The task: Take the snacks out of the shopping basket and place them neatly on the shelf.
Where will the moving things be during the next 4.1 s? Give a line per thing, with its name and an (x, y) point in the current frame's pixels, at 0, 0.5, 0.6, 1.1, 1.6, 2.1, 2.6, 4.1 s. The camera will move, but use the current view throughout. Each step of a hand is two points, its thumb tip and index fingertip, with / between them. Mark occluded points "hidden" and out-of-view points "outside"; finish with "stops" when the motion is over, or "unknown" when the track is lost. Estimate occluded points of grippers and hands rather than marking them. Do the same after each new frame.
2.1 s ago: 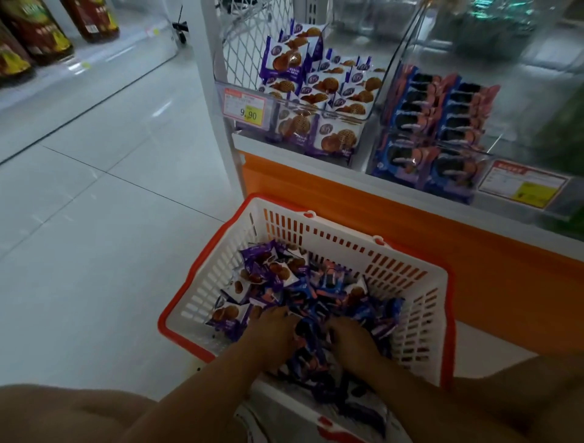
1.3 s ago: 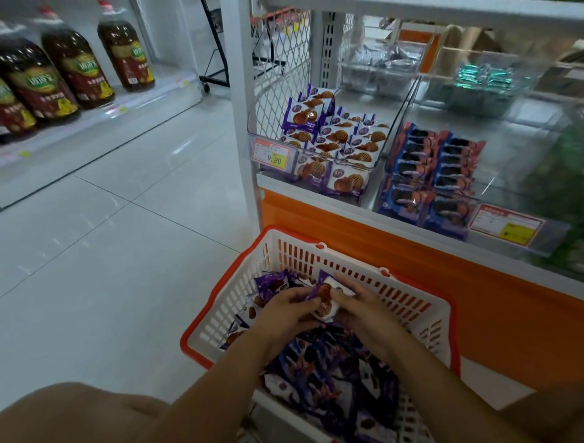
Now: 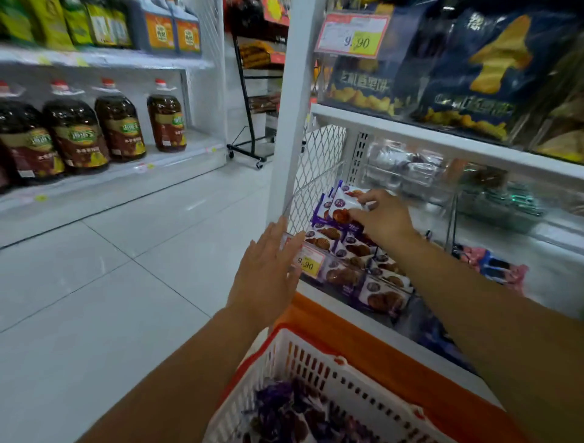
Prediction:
purple and white cookie packet: (346, 206) (324, 218) (324, 224) stops
blue and pink cookie packet: hidden hidden hidden hidden hidden outside outside (543, 286)
left hand: (302, 264)/(303, 227) (300, 263)/(302, 229) (298, 268)/(297, 232) outside outside outside outside (469, 283)/(478, 222)
right hand: (350, 204)/(357, 197) (328, 210)/(343, 201) (339, 201)/(353, 188) outside outside outside outside (546, 292)/(535, 268)

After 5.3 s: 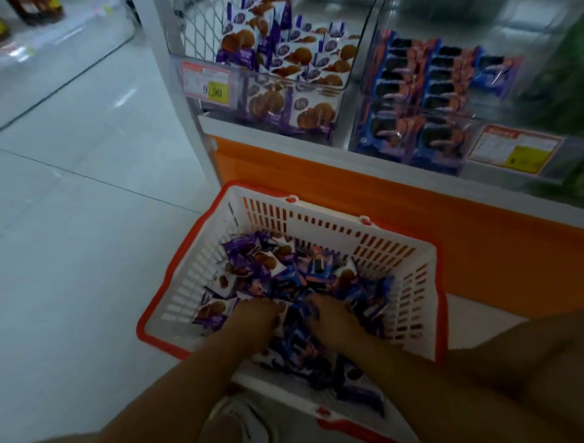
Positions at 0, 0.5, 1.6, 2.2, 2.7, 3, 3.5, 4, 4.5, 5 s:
blue and pink cookie packet: hidden (297, 316) (340, 277) outside (490, 75) (490, 77) (493, 76) stops
blue and pink cookie packet: hidden hidden hidden hidden hidden hidden hidden (291, 334) (303, 291) (347, 232)
left hand: (271, 323)/(281, 306) (284, 328)/(285, 301) (333, 277)/(337, 273) (404, 33)/outside (372, 72)/(383, 8) (370, 75)/(379, 17) (318, 186)/(327, 163) (265, 347)/(274, 321) (302, 306)/(305, 295) (362, 244)/(362, 221)
right hand: (304, 316)/(302, 300) (312, 312)/(311, 315) (356, 252)/(337, 259) (540, 20)/outside (490, 75)/(494, 56) (488, 80)/(486, 63) (459, 46)/(448, 19) (294, 349)/(302, 315) (305, 303)/(305, 288) (364, 243)/(362, 224)

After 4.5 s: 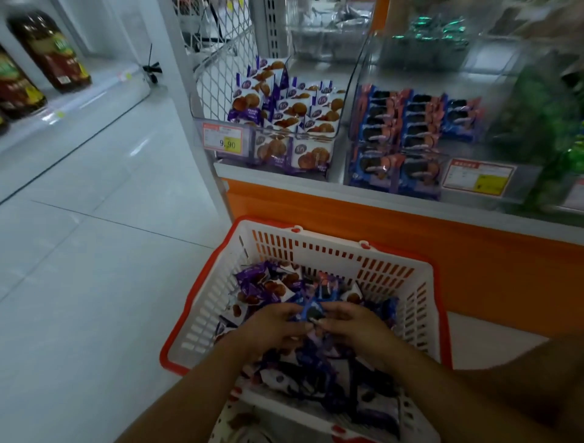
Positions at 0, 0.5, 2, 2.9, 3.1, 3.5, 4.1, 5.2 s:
blue and pink cookie packet: (312, 313) (347, 255) (463, 129) stops
blue and pink cookie packet: hidden hidden hidden (316, 360) (321, 331) (337, 295) (349, 284) (473, 124)
left hand: (312, 326)/(315, 316) (362, 263)/(360, 244) (317, 248)/(325, 232) (299, 367)/(301, 347) (319, 339)/(312, 318) (334, 303)/(333, 293) (342, 281)/(347, 284) (355, 124)/(353, 83)
right hand: (315, 323)/(314, 309) (363, 262)/(360, 246) (361, 191)/(348, 181) (329, 367)/(327, 368) (334, 336)/(331, 323) (349, 301)/(342, 289) (355, 280)/(344, 279) (486, 128)/(480, 109)

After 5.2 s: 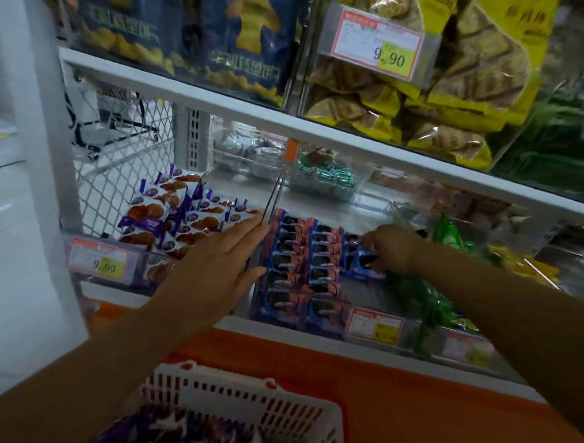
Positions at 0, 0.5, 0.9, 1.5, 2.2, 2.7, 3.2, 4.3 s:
blue and pink cookie packet: (365, 262) (358, 277) stops
blue and pink cookie packet: hidden hidden hidden hidden outside outside (345, 276) (367, 291)
left hand: (264, 266)/(264, 222) (254, 274)/(258, 234) outside/(176, 434) outside outside outside/(243, 437) (277, 300)/(272, 259) outside/(203, 410)
right hand: (375, 268)/(369, 249) (361, 276)/(350, 257) (238, 425)/(225, 415) outside/(208, 437) outside/(254, 408) outside/(261, 412) (351, 280)/(351, 260) (260, 417)/(241, 405)

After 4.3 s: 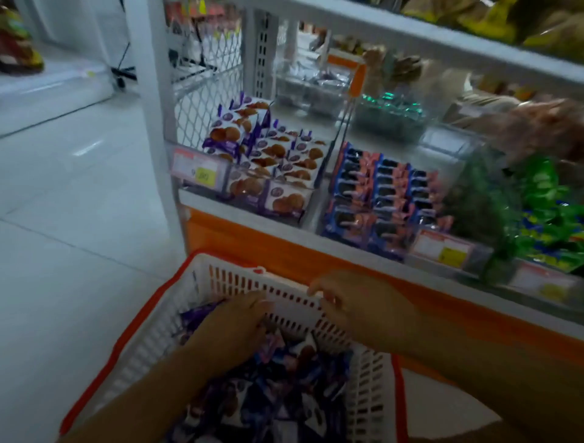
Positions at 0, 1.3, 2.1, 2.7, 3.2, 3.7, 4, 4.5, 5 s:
blue and pink cookie packet: hidden (272, 338) (313, 304) (443, 189) (422, 215) (431, 222) stops
blue and pink cookie packet: hidden hidden hidden hidden hidden hidden hidden (256, 374) (296, 351)
left hand: (265, 326)/(271, 305) (273, 350)/(270, 332) (301, 303)/(308, 308) (327, 221)/(327, 158) (303, 238)/(303, 186) (255, 354)/(268, 319) (221, 395)/(233, 356) (246, 364)/(241, 367) (290, 351)/(294, 345)
right hand: (322, 311)/(306, 301) (283, 346)/(281, 330) (341, 284)/(310, 297) (449, 193)/(452, 178) (430, 229)/(417, 213) (303, 331)/(289, 329) (279, 355)/(278, 331) (259, 381)/(258, 364) (302, 346)/(303, 334)

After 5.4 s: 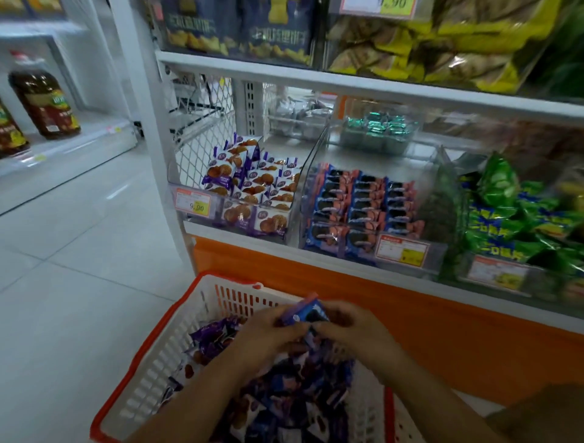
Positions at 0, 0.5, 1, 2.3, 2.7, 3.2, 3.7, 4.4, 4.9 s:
blue and pink cookie packet: (307, 313) (406, 224) (395, 226) hidden hidden hidden hidden hidden hidden
blue and pink cookie packet: hidden hidden hidden (273, 372) (279, 346) (293, 301) (359, 155) (342, 160) (336, 164)
left hand: (313, 316)/(318, 309) (305, 235)/(308, 191) (296, 253)/(305, 207) (251, 385)/(256, 362) (269, 347)/(274, 337) (286, 302)/(288, 301) (318, 179)/(311, 144) (312, 182)/(312, 151) (257, 332)/(258, 318)
right hand: (316, 319)/(312, 305) (407, 226)/(403, 213) (406, 234)/(393, 236) (275, 370)/(273, 365) (287, 335)/(278, 334) (294, 302)/(295, 301) (360, 156)/(375, 161) (341, 162)/(359, 159) (295, 304)/(293, 310)

